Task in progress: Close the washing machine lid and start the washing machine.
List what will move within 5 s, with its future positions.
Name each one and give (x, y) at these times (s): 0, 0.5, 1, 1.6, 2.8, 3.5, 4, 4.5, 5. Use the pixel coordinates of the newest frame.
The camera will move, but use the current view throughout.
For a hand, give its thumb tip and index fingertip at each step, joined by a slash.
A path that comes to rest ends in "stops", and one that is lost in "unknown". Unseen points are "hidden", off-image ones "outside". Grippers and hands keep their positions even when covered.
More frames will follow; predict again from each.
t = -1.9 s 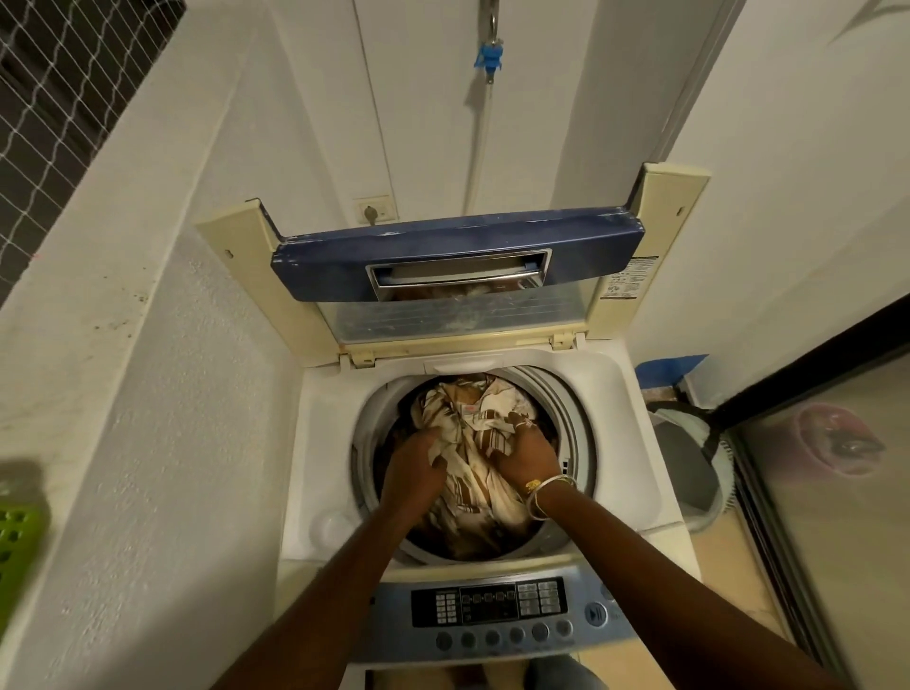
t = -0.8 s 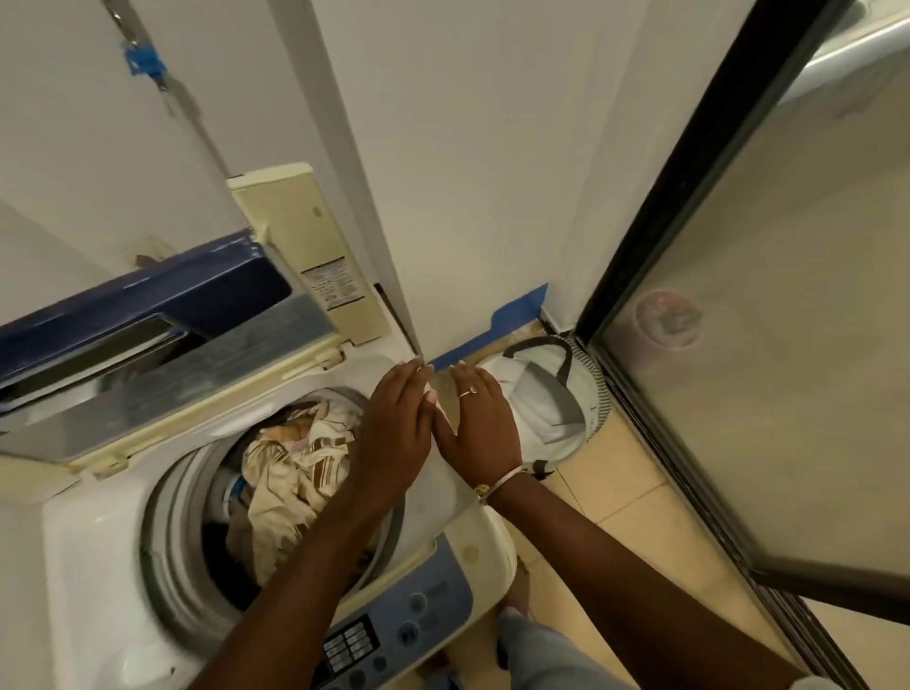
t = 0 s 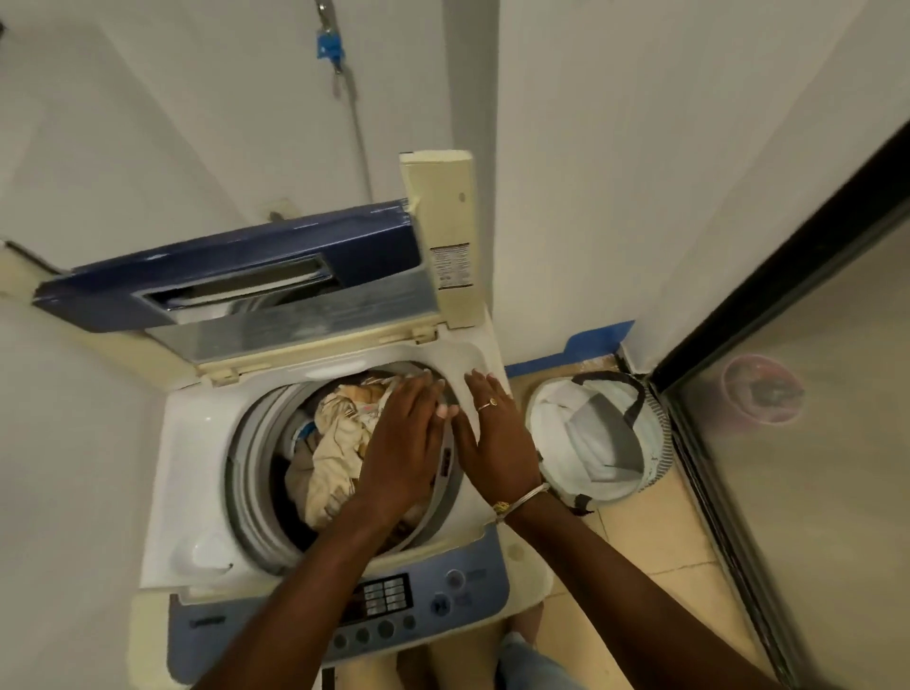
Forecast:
blue and cream washing machine lid with window: (263, 302) (263, 302) (263, 302) (282, 308) (269, 358) (298, 429) (318, 430) stops
left hand: (441, 408)/(438, 383) (294, 493)/(294, 462) (257, 518)/(252, 474) (202, 352)/(201, 302) (170, 370)/(199, 368) (264, 557)/(268, 551) (293, 572)/(301, 569) (299, 561)/(313, 557) (279, 588)/(319, 550)
right hand: (454, 407)/(468, 373) (358, 477)/(371, 433) (338, 506)/(351, 444) (273, 357)/(253, 306) (220, 386)/(248, 392) (305, 539)/(327, 535) (357, 555)/(363, 544) (356, 542)/(361, 537) (361, 557)/(356, 552)

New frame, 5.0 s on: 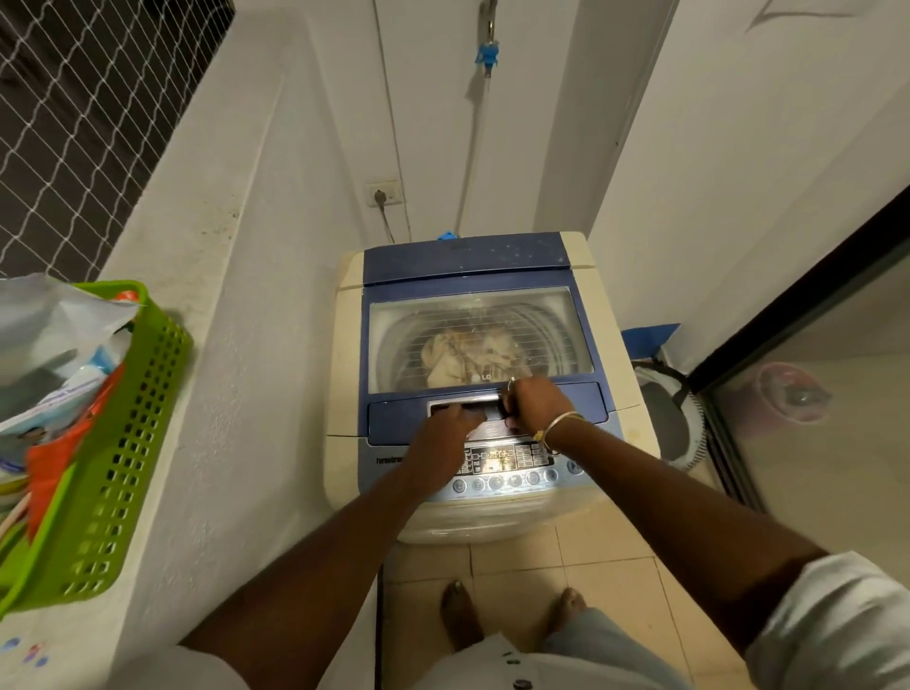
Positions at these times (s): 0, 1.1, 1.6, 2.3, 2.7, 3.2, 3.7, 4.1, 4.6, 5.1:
left hand: (450, 439)/(479, 417) (490, 552)/(462, 495) (493, 556)/(464, 498) (486, 550)/(458, 493) (485, 541)/(456, 486) (488, 543)/(462, 485) (489, 557)/(460, 497) (494, 563)/(462, 502) (487, 558)/(463, 499) (486, 554)/(462, 495)
right hand: (517, 422)/(512, 418) (543, 547)/(557, 476) (540, 543)/(553, 476) (559, 525)/(578, 465) (569, 509)/(580, 473) (581, 508)/(581, 476) (545, 546)/(560, 485) (530, 563)/(544, 494) (529, 562)/(533, 494) (512, 565)/(515, 499)

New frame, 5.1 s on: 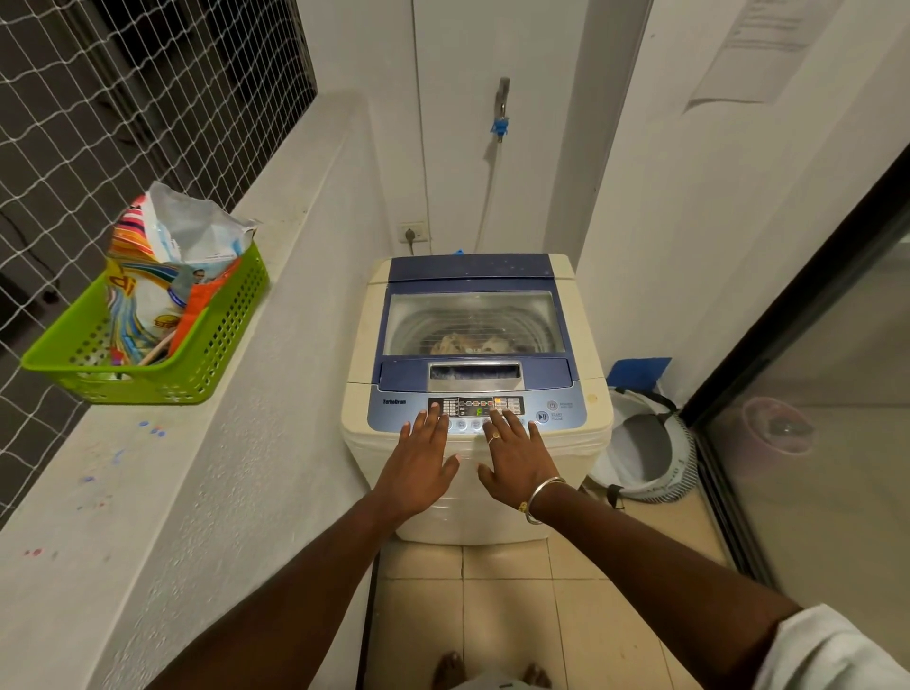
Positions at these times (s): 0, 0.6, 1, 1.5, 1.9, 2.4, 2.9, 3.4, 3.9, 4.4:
left hand: (458, 451)/(444, 410) (439, 454)/(425, 415) (437, 454)/(422, 416) (440, 454)/(428, 415) (451, 456)/(435, 418) (463, 455)/(440, 412) (463, 457)/(439, 414) (460, 466)/(441, 425) (469, 460)/(454, 425) (497, 470)/(484, 434)
right hand: (478, 463)/(486, 420) (452, 476)/(458, 433) (452, 466)/(454, 425) (459, 471)/(462, 435) (485, 469)/(497, 424) (493, 471)/(516, 424) (492, 469)/(512, 423) (493, 472)/(512, 428) (506, 466)/(526, 429) (522, 460)/(541, 427)

